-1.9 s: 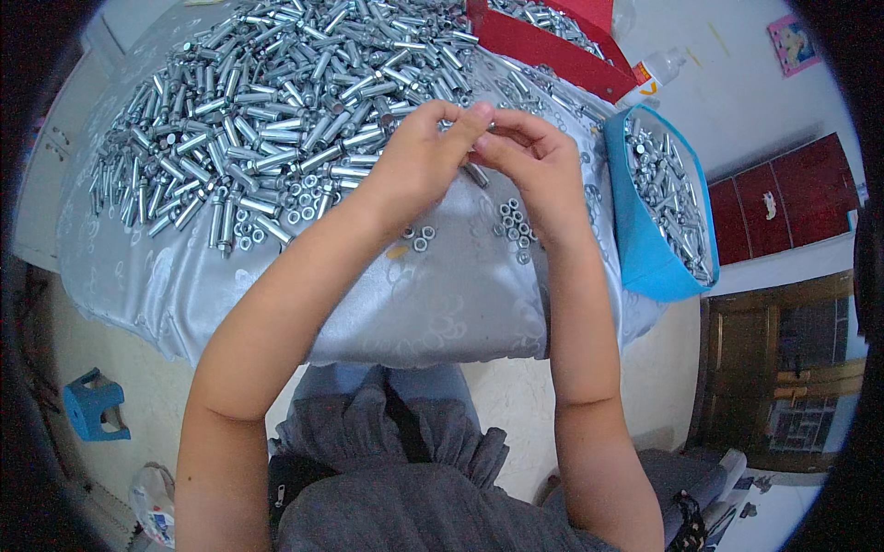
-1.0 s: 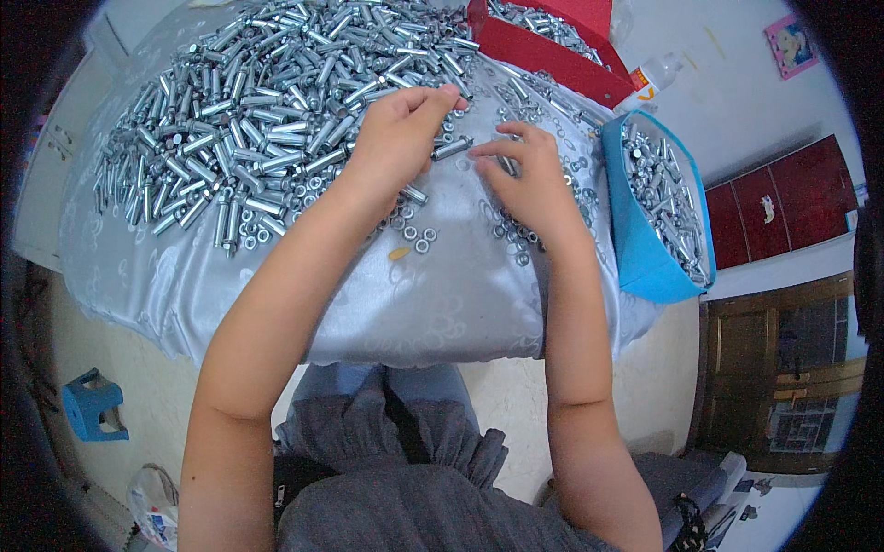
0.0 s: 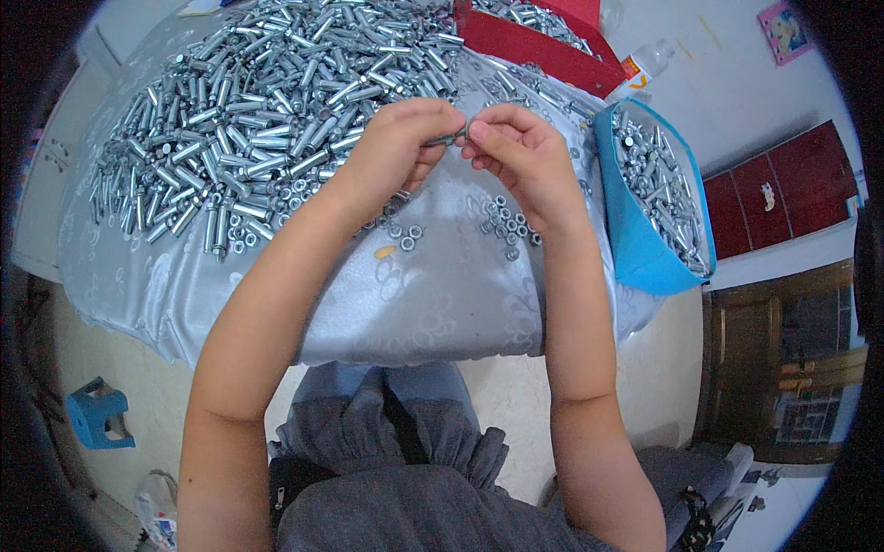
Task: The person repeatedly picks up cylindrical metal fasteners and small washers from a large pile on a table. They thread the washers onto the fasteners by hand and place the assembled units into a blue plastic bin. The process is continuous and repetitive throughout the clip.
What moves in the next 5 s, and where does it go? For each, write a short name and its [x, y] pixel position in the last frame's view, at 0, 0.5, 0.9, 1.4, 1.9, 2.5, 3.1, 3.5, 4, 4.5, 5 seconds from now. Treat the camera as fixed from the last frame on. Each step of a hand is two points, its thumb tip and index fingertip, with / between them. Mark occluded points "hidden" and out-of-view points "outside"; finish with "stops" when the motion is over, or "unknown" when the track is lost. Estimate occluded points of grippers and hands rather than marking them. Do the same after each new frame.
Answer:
small metal washer: hidden hidden hidden hidden hidden hidden [514, 112] [463, 132] hidden hidden hidden
right hand: [478, 130]/[472, 120] [465, 134]/[461, 126] [523, 104]/[513, 101] [526, 145]/[529, 137] [521, 143]/[517, 133] [512, 135]/[503, 118] [510, 118]/[514, 114] [473, 131]/[467, 128] [459, 142]/[457, 134] [529, 132]/[530, 125] [505, 143]/[502, 128]

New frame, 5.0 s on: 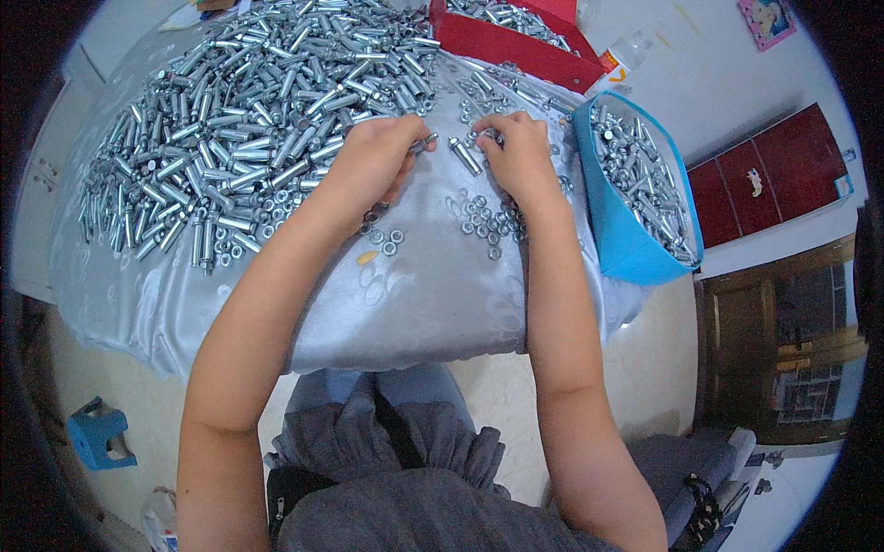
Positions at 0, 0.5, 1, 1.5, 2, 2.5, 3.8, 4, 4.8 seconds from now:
silver hex nut: hidden [472, 122] [440, 123] [427, 133] [426, 140] [428, 143] hidden hidden hidden
left hand: [423, 127]/[429, 152] [425, 125]/[432, 149] [423, 119]/[419, 146] [418, 112]/[420, 138] [420, 111]/[401, 133] [420, 112]/[400, 130] [449, 157]/[429, 167] [349, 54]/[326, 64] [331, 63]/[331, 68]
right hand: [484, 143]/[480, 128] [475, 130]/[479, 119] [444, 136]/[445, 127] [437, 146]/[434, 123] [430, 158]/[436, 114] [439, 155]/[441, 139] [508, 92]/[508, 93] [531, 90]/[529, 93] [488, 87]/[489, 82]

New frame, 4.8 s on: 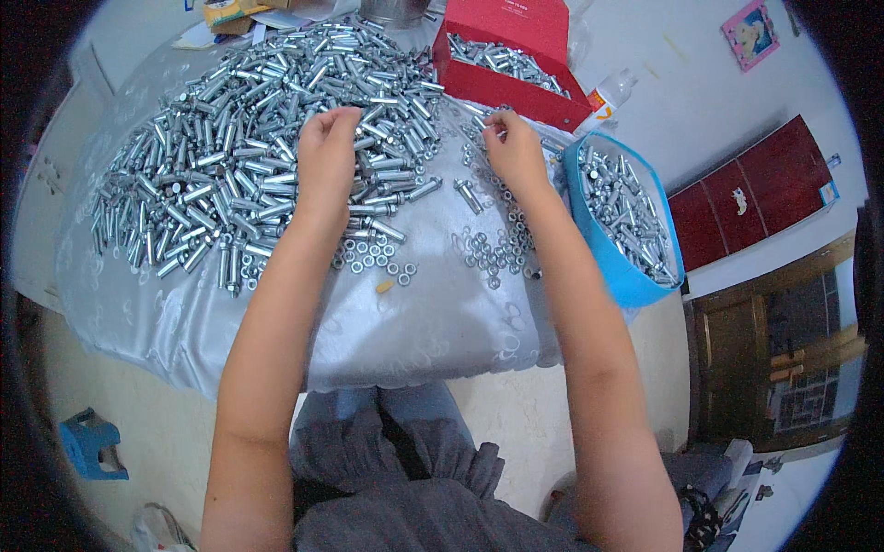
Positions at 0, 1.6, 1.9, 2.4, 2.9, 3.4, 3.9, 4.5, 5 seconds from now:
silver expansion bolt: hidden hidden hidden [486, 171] [478, 178] [455, 180] [434, 193] hidden hidden
left hand: [356, 108]/[353, 110] [407, 125]/[410, 137] [413, 129]/[422, 144] [413, 136]/[415, 173] [449, 171]/[434, 210] [441, 169]/[431, 207] [426, 148]/[427, 181] [457, 154]/[449, 184] [417, 142]/[421, 157]
right hand: [489, 131]/[491, 126] [450, 117]/[452, 120] [427, 165]/[433, 156] [501, 151]/[470, 139] [485, 152]/[467, 134] [462, 171]/[453, 152] [435, 204]/[432, 188] [454, 179]/[449, 172] [520, 151]/[516, 149]

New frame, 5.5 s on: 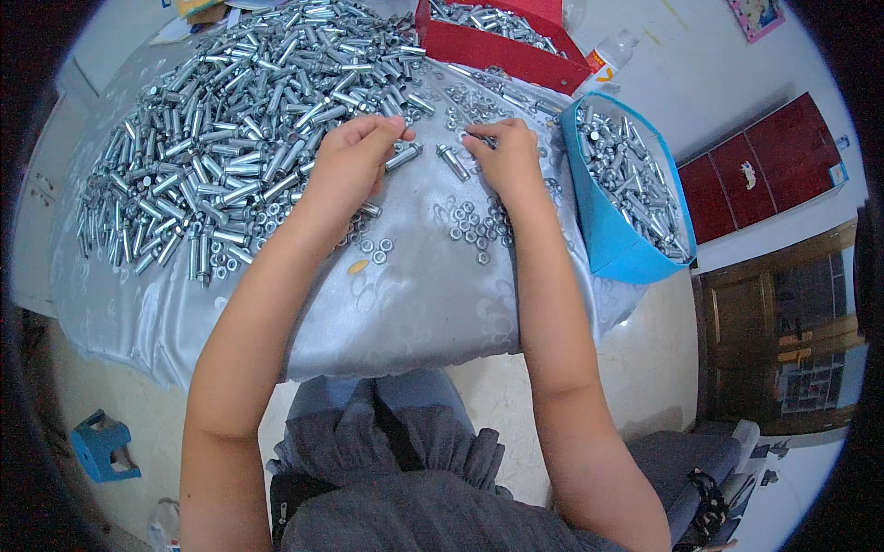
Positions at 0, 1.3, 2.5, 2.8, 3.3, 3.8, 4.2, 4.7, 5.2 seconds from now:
small metal washer: hidden hidden [481, 143] [449, 140] [427, 147] [424, 154] hidden hidden hidden
left hand: [402, 118]/[412, 140] [421, 131]/[412, 154] stops
right hand: [475, 143]/[475, 132] [419, 157]/[415, 145] [486, 151]/[491, 146] [456, 138]/[453, 133] [436, 149]/[430, 144] [435, 155]/[430, 148] [428, 153]/[425, 145] [428, 152]/[425, 146] [423, 162]/[424, 146]

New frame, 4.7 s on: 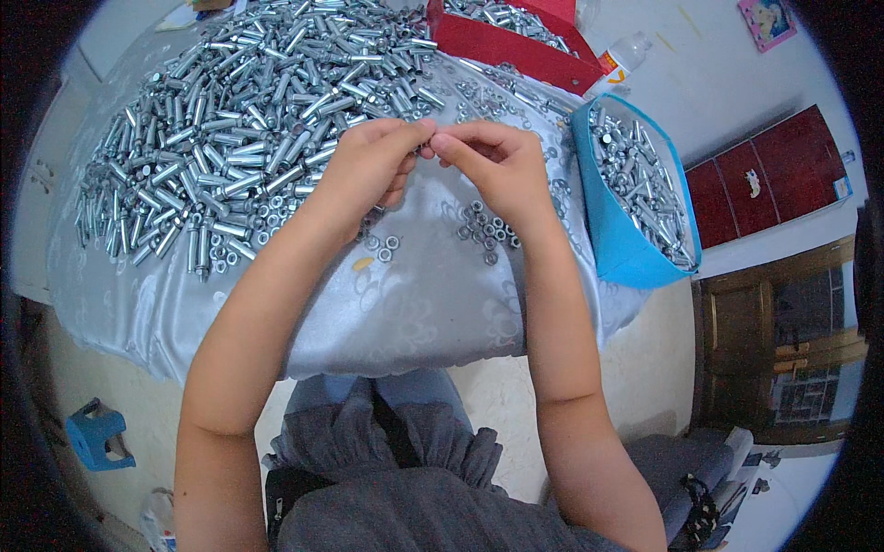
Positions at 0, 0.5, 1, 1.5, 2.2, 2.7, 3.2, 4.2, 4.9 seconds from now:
silver expansion bolt: [418, 148] hidden hidden hidden [413, 150] [420, 155] [427, 159] [413, 174] [411, 151]
silver hex nut: hidden hidden hidden hidden hidden [450, 206] [443, 156] [424, 174] [427, 145]
left hand: [429, 123]/[426, 154] [434, 127]/[425, 156] [438, 124]/[423, 160] [443, 133]/[432, 163] [428, 132]/[417, 156] [432, 141]/[426, 162] [442, 133]/[433, 164] [430, 121]/[429, 169] [412, 109]/[418, 144]
right hand: [439, 148]/[436, 142] [433, 158]/[435, 142] [440, 155]/[436, 143] [436, 159]/[439, 126] [479, 214]/[488, 206] [456, 209]/[460, 194] [455, 160]/[463, 141] [429, 167]/[428, 159] [433, 162]/[430, 141]

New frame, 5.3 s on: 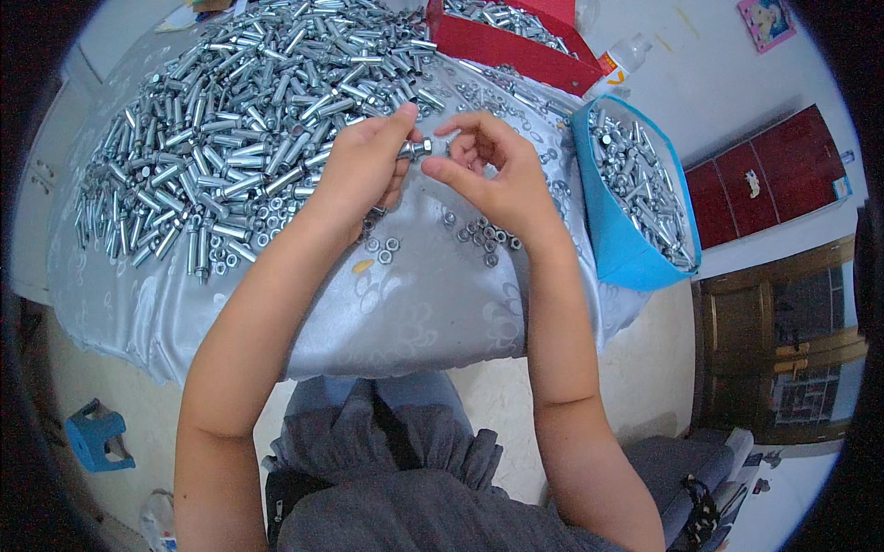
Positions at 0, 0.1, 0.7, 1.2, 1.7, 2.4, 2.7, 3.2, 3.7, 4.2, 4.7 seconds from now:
silver expansion bolt: hidden hidden hidden hidden hidden [420, 160] [414, 156] [420, 163] [427, 180] [434, 168] [426, 159]
silver expansion bolt: [410, 149] [411, 151] [413, 156] [416, 163] [413, 157] hidden hidden hidden hidden [440, 147] hidden
left hand: [413, 106]/[415, 142] [414, 107]/[417, 142] [422, 112]/[422, 151] [429, 119]/[426, 156] [422, 112]/[422, 152] [427, 121]/[426, 157] [412, 115]/[420, 147] [418, 113]/[431, 152] [432, 119]/[445, 159] [433, 110]/[442, 144] [424, 116]/[431, 136]
right hand: [431, 169]/[438, 151] [431, 166]/[435, 140] [436, 171]/[442, 150] [431, 177]/[436, 156] [432, 169]/[441, 159] [422, 179]/[434, 156] [430, 168]/[433, 150] [427, 174]/[439, 168] [427, 178]/[448, 196] [436, 181]/[450, 179] [433, 145]/[446, 191]

